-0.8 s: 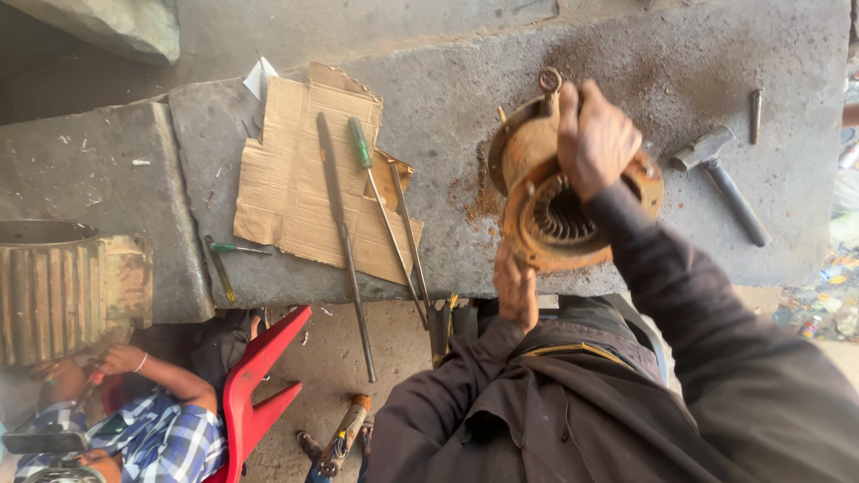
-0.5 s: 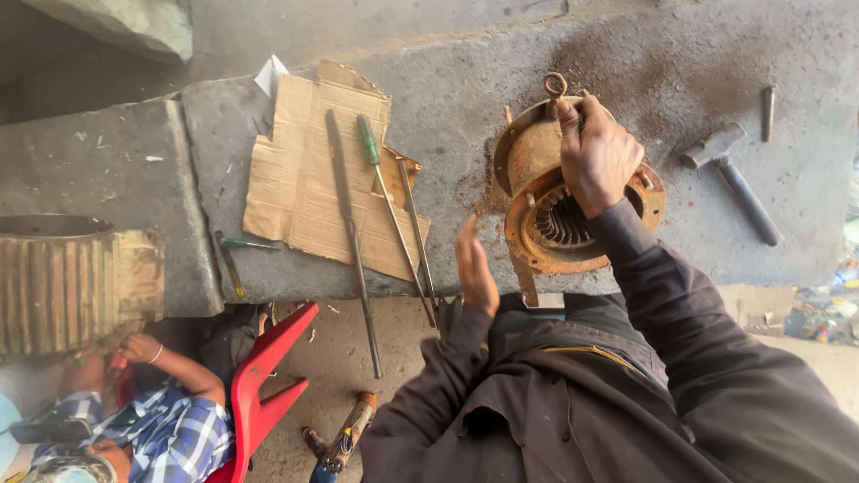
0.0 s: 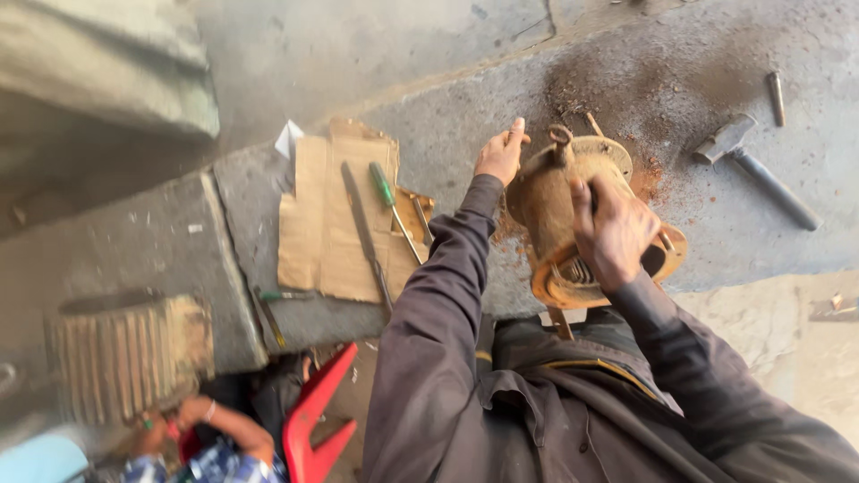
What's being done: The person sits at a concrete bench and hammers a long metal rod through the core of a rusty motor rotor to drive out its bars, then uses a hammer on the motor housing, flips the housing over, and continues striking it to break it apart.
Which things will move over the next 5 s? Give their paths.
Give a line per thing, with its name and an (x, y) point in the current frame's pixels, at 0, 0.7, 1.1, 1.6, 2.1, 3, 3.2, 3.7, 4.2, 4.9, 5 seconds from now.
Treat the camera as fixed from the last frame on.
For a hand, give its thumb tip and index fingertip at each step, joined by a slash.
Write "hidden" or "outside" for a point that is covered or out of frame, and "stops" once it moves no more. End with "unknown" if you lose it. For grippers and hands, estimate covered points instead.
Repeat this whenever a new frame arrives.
rusty cylindrical motor housing: (580, 219) (593, 251) (583, 214) (584, 179) (578, 178) (638, 163) (668, 151) (705, 134) (725, 133) (780, 106) (800, 97)
dark-handled steel hammer: (756, 168) (756, 168) (756, 168) (756, 168) (756, 168) (756, 168) (771, 172) (748, 199) outside outside outside
left hand: (534, 92)/(534, 117) (567, 188)/(551, 185) (525, 193)/(522, 193) (531, 217)/(523, 216) (416, 126)/(455, 112) (525, 72)/(565, 85) (575, 41)/(626, 49) outside/(744, 15) outside/(783, 9) outside outside
right hand: (579, 180)/(591, 199) (621, 249)/(615, 281) (609, 213)/(614, 238) (644, 130)/(641, 143) (639, 134)/(660, 125) (782, 82)/(777, 70) (768, 127)/(794, 109) (764, 187)/(787, 193) outside outside outside

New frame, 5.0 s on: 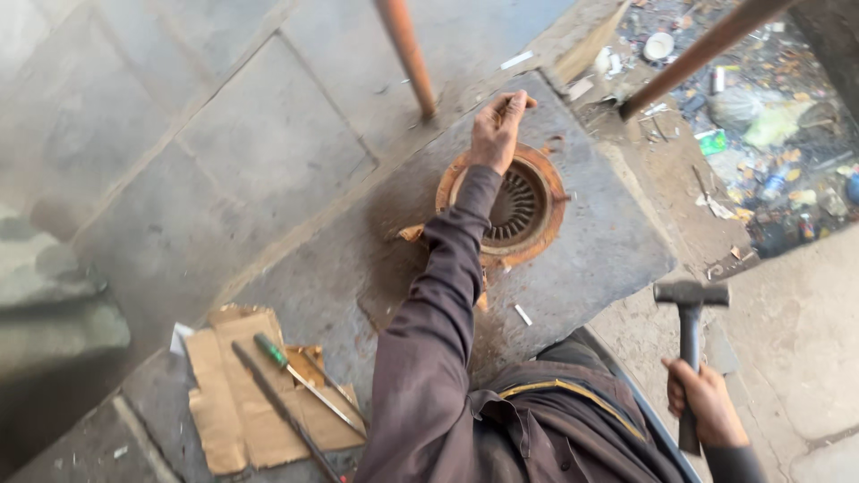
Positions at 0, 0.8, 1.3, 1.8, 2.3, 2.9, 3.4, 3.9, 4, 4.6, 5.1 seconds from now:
dark-handled steel hammer: (690, 342) (572, 276) (641, 279) (646, 327) (619, 281) (611, 160) (482, 130) (481, 145) (464, 127) (462, 154) (442, 139)
left hand: (530, 67)/(543, 79) (333, 348)/(344, 348) (357, 406)/(357, 394) (370, 388)/(371, 376) (367, 390)/(369, 377) (382, 405)/(386, 393) (381, 422)/(386, 413) (385, 407)/(392, 400) stops
right hand: (666, 359)/(676, 378) (557, 279)/(568, 286) (621, 259)/(617, 269) (627, 303)/(633, 314) (596, 274)/(608, 287) (591, 227)/(610, 234) (479, 166)/(500, 154) (450, 173)/(474, 169) (436, 158)/(461, 152) (430, 179)/(454, 173) (423, 166)/(447, 163)

